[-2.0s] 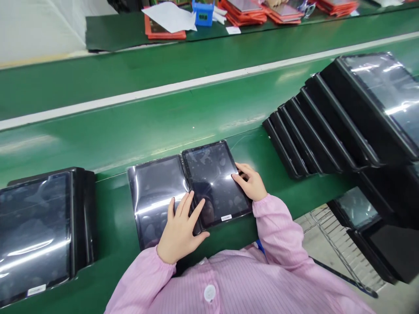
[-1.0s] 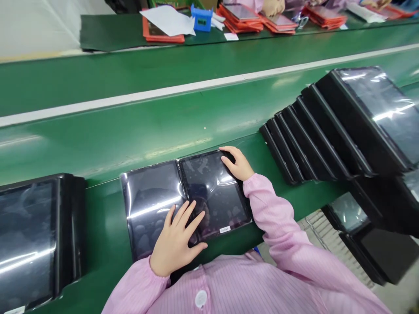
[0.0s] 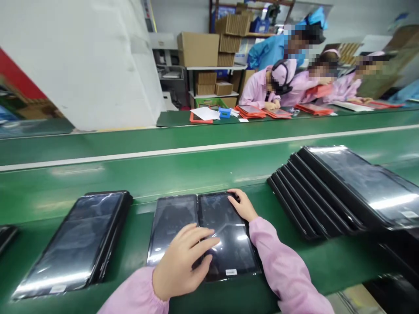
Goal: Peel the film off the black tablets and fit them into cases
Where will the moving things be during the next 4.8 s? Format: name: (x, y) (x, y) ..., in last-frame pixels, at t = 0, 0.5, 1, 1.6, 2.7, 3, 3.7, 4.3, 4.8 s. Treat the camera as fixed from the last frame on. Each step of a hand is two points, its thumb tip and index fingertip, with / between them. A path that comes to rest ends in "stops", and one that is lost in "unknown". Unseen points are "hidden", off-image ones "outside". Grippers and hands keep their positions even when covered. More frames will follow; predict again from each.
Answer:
black tablet with white label: (173, 225) (173, 225) (173, 225) (173, 225) (173, 225) (173, 225) (173, 225) (173, 225) (184, 237)
clear protective film: (227, 234) (227, 234) (227, 234) (228, 239) (241, 245) (227, 236) (214, 237) (211, 233) (220, 237)
right hand: (227, 195)/(228, 192) (228, 196)/(228, 192) (229, 195)/(228, 193) (236, 196)/(240, 202) (243, 198)/(248, 198) (235, 196)/(238, 194) (219, 199)/(215, 193) (220, 240)/(217, 207) (238, 231)/(239, 226)

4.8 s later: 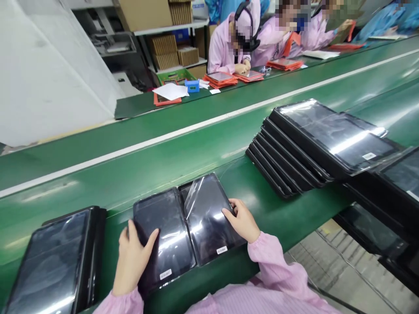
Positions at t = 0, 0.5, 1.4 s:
black tablet with white label: (211, 217) (211, 219) (159, 239)
clear protective film: (211, 217) hidden outside
left hand: (157, 229)/(133, 220) (144, 241)/(139, 234) (144, 237)/(148, 231)
right hand: (224, 210)/(225, 204) (223, 206)/(221, 202) (174, 221)/(188, 224)

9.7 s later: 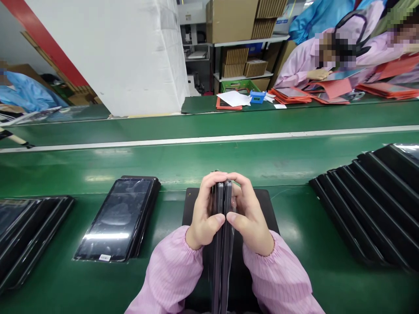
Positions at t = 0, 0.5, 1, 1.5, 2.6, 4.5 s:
black tablet with white label: (219, 242) (218, 243) (218, 243) (217, 253) (225, 256) (219, 231)
black tablet with white label: (227, 242) (227, 243) (226, 243) (226, 253) (235, 256) (227, 233)
right hand: (223, 213)/(225, 178) (226, 219)/(225, 179) (226, 224)/(224, 178) (225, 223)/(226, 187) (234, 214)/(230, 192) (233, 178)/(233, 162)

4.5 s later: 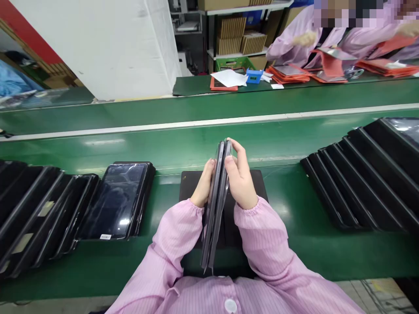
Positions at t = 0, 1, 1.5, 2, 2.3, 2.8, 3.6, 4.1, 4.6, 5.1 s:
black tablet with white label: (213, 205) (216, 204) (215, 212) (200, 198) (196, 193) (203, 205) (213, 220) (211, 231) (209, 235) (213, 237)
black tablet with white label: (220, 206) (227, 204) (223, 212) (213, 189) (207, 188) (216, 202) (225, 217) (223, 227) (222, 232) (226, 234)
right hand: (226, 154)/(227, 140) (229, 153)/(224, 139) (212, 182)/(226, 139) (204, 244)/(213, 158) (197, 238)/(192, 164) (210, 278)/(205, 171) (216, 272)/(209, 172) (215, 301)/(208, 180) (219, 276)/(206, 186) (202, 283)/(205, 177)

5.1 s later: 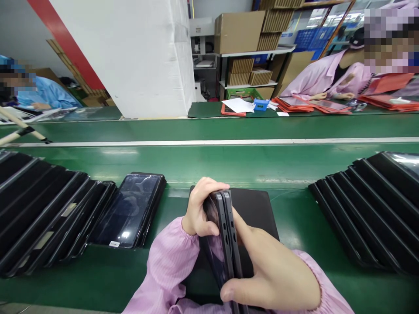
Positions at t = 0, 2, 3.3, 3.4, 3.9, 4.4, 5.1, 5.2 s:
black tablet with white label: (223, 249) (193, 206) stops
black tablet with white label: (234, 248) (200, 202) (201, 201) (201, 202) (205, 203) (201, 200) stops
left hand: (214, 237)/(229, 188) (175, 157)/(187, 164) (180, 154)/(191, 164) stops
right hand: (212, 292)/(216, 194) (211, 273)/(208, 240) (207, 259)/(205, 237) (207, 261)/(206, 239) (204, 239)/(215, 243) (207, 243)/(210, 242) (203, 218)/(213, 240) (204, 218)/(212, 240)

